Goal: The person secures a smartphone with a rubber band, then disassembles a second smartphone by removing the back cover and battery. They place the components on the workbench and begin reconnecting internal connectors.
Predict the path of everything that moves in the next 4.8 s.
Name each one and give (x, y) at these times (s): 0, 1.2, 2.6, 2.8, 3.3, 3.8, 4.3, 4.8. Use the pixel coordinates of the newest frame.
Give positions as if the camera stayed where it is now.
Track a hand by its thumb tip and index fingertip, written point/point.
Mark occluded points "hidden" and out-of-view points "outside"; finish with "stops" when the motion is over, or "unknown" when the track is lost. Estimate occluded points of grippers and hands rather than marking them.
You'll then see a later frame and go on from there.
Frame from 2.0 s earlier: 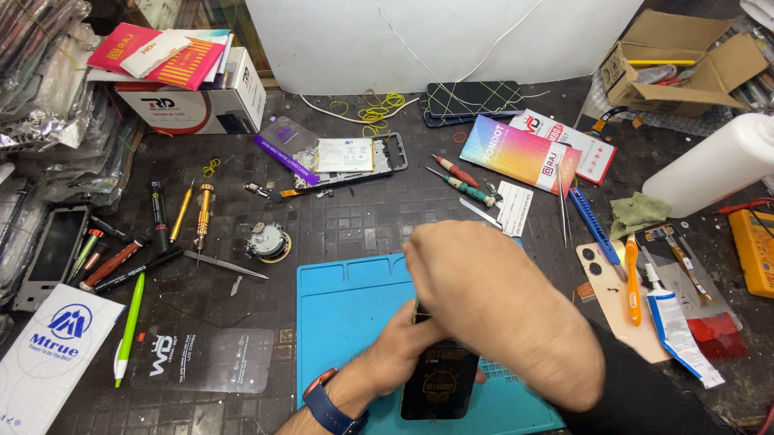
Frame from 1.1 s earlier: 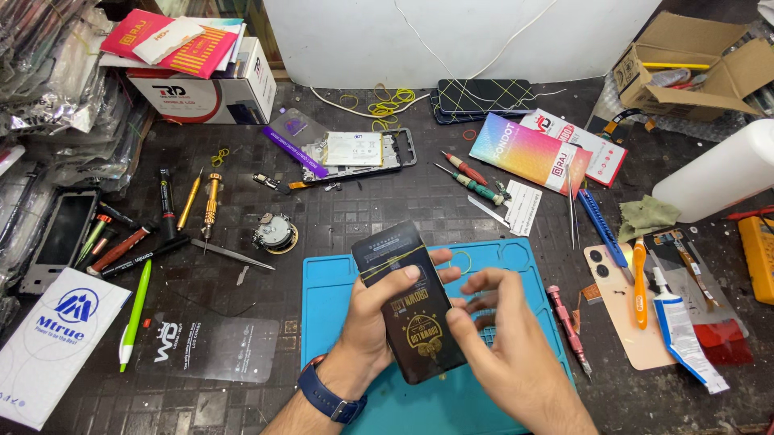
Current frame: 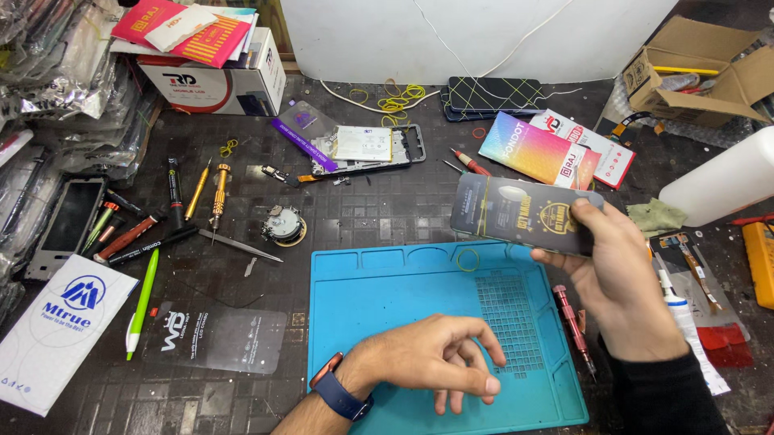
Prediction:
smartphone with gold-printed black screen: (526, 214) (413, 196) (397, 206) (399, 203) (432, 200) (480, 284) (483, 298) (519, 333)
yellow rubber band: (483, 205) (378, 195) (363, 199) (369, 197) (397, 190) (432, 266) (418, 291) (483, 375)
left hand: (491, 388)/(495, 365) (503, 395)/(495, 381) (495, 381)/(493, 370) (495, 380)/(494, 370) (486, 368)/(485, 366) (443, 274)/(441, 253) (437, 307)/(432, 285) (466, 369)/(445, 325)
right hand: (582, 201)/(561, 195) (425, 201)/(459, 182) (416, 243)/(426, 183) (420, 240)/(424, 179) (459, 240)/(456, 184) (510, 325)/(507, 241) (541, 317)/(552, 290) (556, 310)/(587, 276)

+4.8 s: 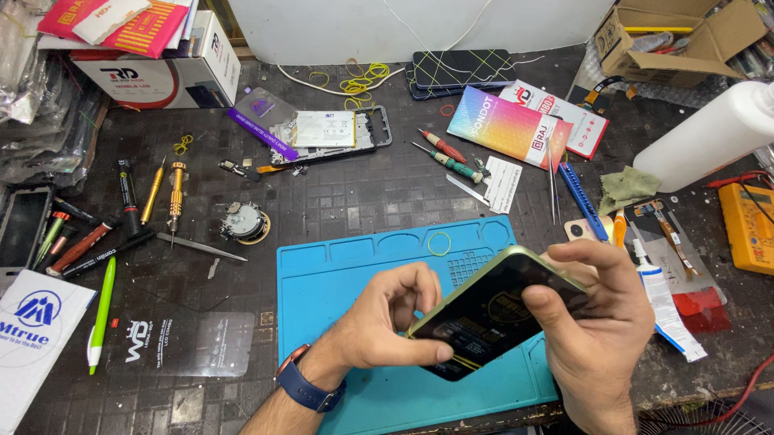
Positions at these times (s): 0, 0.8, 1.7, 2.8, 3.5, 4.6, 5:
smartphone with gold-printed black screen: (493, 313) (448, 334) (405, 279) (350, 258) (406, 309) (426, 318) (425, 320)
yellow rubber band: (460, 358) (426, 381) (407, 313) (372, 302) (400, 358) (408, 367) (413, 368)
yellow rubber band: (439, 243) (439, 243) (439, 243) (439, 248) (448, 227) (527, 193) (431, 272)
left hand: (443, 353)/(422, 311) (432, 335)/(467, 306) (397, 251)/(443, 255) (278, 214)/(382, 201) (362, 234)/(451, 249) (399, 238)/(477, 274) (391, 236)/(474, 273)
right hand: (529, 288)/(559, 251) (467, 271)/(474, 238) (428, 356)/(445, 291) (444, 266)/(447, 255) (457, 241)/(454, 222) (614, 178)/(577, 153) (485, 284)/(462, 277)

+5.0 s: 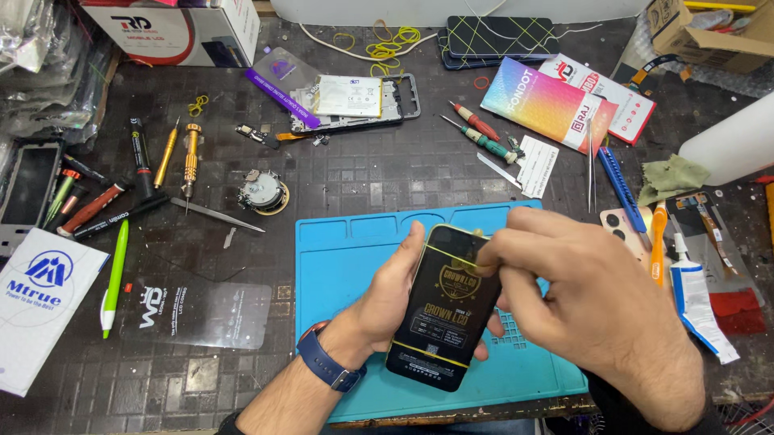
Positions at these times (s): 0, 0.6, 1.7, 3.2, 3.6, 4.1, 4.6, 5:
smartphone with gold-printed black screen: (445, 306) (441, 297) (431, 290) (421, 116) (388, 53) (378, 43) (369, 48) (369, 47)
yellow rubber band: (431, 354) (437, 344) (425, 340) (478, 154) hidden hidden hidden (401, 49)
yellow rubber band: (460, 257) (494, 257) (437, 238) (383, 93) (357, 42) (343, 42) (336, 44) (333, 41)
left hand: (414, 217)/(500, 261) (421, 256)/(495, 240) (410, 238)/(479, 236) (375, 245)/(367, 199) (404, 240)/(410, 214) (415, 247)/(425, 228) (418, 249)/(431, 236) (418, 248)/(429, 237)
right hand: (514, 274)/(490, 264) (544, 182)/(503, 179) (484, 254)/(461, 205) (444, 184)/(477, 112) (401, 98)/(436, 39) (401, 83)/(412, 19) (385, 71)/(397, 33) (371, 154)/(380, 83)

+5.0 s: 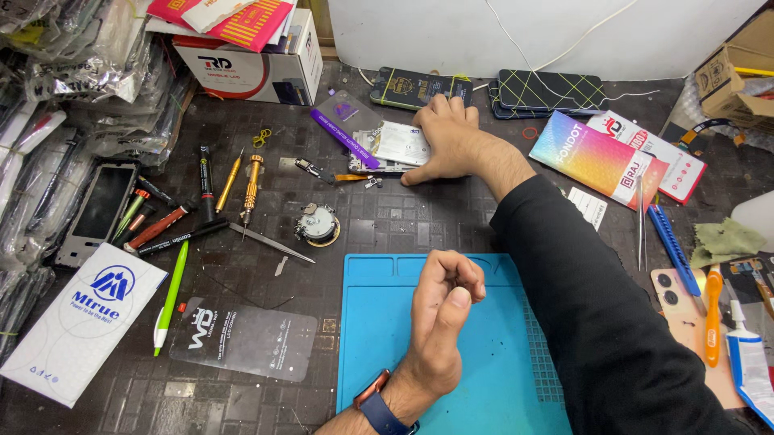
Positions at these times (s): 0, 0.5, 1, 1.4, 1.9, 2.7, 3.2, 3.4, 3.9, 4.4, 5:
opened phone chassis: (402, 155) (429, 183) (450, 181) (466, 201) (449, 210) (449, 210) (454, 201) (453, 201) (456, 185) (483, 301) (475, 389)
white Vivo battery: (405, 144) (434, 173) (454, 168) (465, 187) (458, 188) (457, 189) (457, 190) (456, 190) (461, 179) (492, 298) (483, 384)
hollow phone rim frame: hidden hidden hidden (472, 205) (468, 212) (468, 212) (462, 209) (460, 209) (460, 193) (483, 307) (475, 394)
clear film with purple strip: (346, 127) (375, 148) (398, 147) (410, 157) (403, 156) (296, 162) (283, 167) stops
orange flex cable: (350, 178) (367, 193) (391, 201) (380, 198) stops
left hand: (464, 293)/(471, 282) (460, 288)/(465, 276) (459, 285)/(463, 275) (456, 285)/(460, 275) (467, 290)/(470, 280) (492, 306)/(484, 276) (498, 315)/(487, 289) (493, 312)/(483, 284) (425, 295)/(430, 255) (310, 266)/(329, 236) (300, 251)/(326, 237)
right hand: (408, 189)/(421, 122) (436, 213)/(455, 151) (448, 209)/(473, 148) (459, 227)/(483, 163) (440, 184)/(461, 167) (361, 148)/(360, 110) (466, 238)/(471, 169) (464, 236)/(470, 172) (467, 221)/(482, 160) (503, 349)/(509, 266) (497, 428)/(489, 342)

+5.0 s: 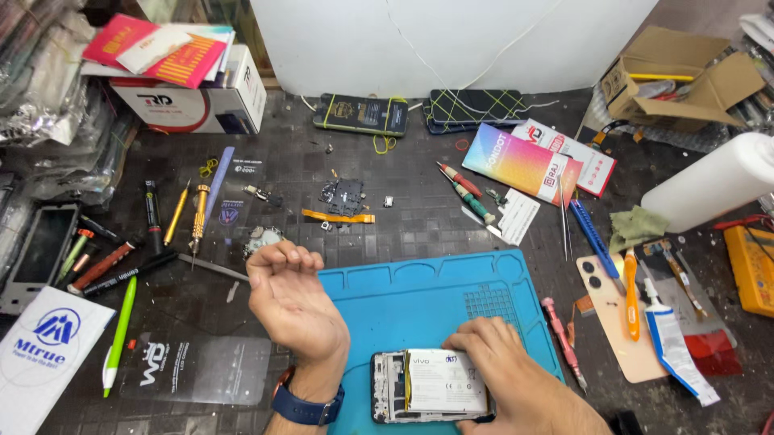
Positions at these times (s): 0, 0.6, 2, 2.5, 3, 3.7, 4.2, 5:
opened phone chassis: (435, 387) (414, 380) (434, 300) stops
white Vivo battery: (446, 382) (419, 373) (439, 299) (438, 298) (441, 298) (494, 251) (501, 246) (503, 245)
hollow phone rim frame: (438, 391) (417, 386) (434, 381) stops
left hand: (254, 273)/(279, 258) (264, 271)/(286, 257) (292, 259)/(311, 262) (317, 253)/(336, 259) (318, 252)/(337, 260) (364, 291)/(368, 286) (356, 362)/(354, 342) (362, 360)/(354, 349)
right hand: (461, 422)/(447, 341) (438, 416)/(425, 341) (451, 336)/(446, 270) (446, 332)/(445, 275) (463, 291)/(459, 278) (522, 235)/(514, 230) (531, 228)/(524, 224) (534, 227)/(527, 223)

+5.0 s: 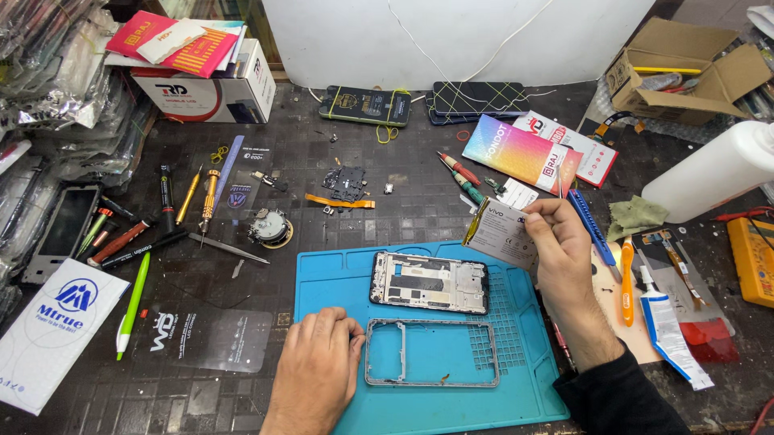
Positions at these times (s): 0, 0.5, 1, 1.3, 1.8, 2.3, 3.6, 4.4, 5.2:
white Vivo battery: (503, 234) (506, 234) (506, 232) (518, 229) (521, 241) (527, 222) (533, 220) (479, 374) (459, 380)
hollow phone rim frame: (432, 353) (432, 353) (432, 353) (432, 353) (432, 353) (432, 353) (383, 236) (287, 172) (214, 173)
thin black antenna wire: (409, 340) (372, 343) (331, 346) hidden hidden hidden hidden hidden hidden
left hand: (362, 343)/(354, 332) (349, 334)/(359, 333) (323, 354)/(304, 342) (291, 316)/(272, 312) (330, 172)/(319, 169) (437, 299)/(432, 243) (354, 215)/(339, 194) (283, 167)/(274, 161) (207, 171)/(219, 173)
right hand: (533, 216)/(527, 213) (536, 215)/(529, 211) (540, 215)/(534, 211) (550, 211)/(544, 208) (546, 218)/(540, 214) (552, 216)/(538, 203) (556, 215)/(538, 205) (466, 341)/(467, 340) (442, 359)/(439, 354)

